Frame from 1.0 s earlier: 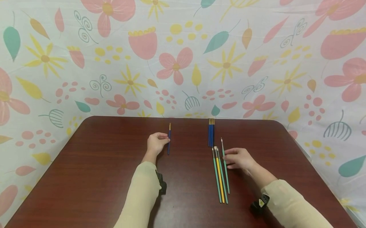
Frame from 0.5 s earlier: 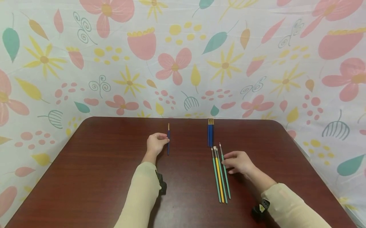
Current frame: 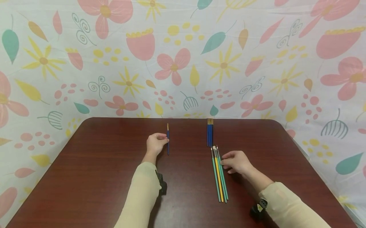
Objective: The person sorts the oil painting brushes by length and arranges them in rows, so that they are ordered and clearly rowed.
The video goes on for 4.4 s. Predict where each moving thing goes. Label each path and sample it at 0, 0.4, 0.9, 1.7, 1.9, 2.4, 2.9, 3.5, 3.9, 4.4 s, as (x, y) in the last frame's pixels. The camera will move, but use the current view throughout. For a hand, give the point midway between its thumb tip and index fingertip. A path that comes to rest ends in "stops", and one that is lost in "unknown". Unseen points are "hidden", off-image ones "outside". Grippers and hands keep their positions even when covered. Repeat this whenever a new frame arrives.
short blue paintbrush: (168, 139) (168, 139) (168, 138) (169, 136) (172, 135) (180, 134) (192, 135) (202, 136) (205, 134) (207, 135)
left hand: (174, 138) (174, 137) (174, 136) (175, 135) (178, 134) (186, 133) (198, 133) (208, 132) (211, 131) (212, 131)

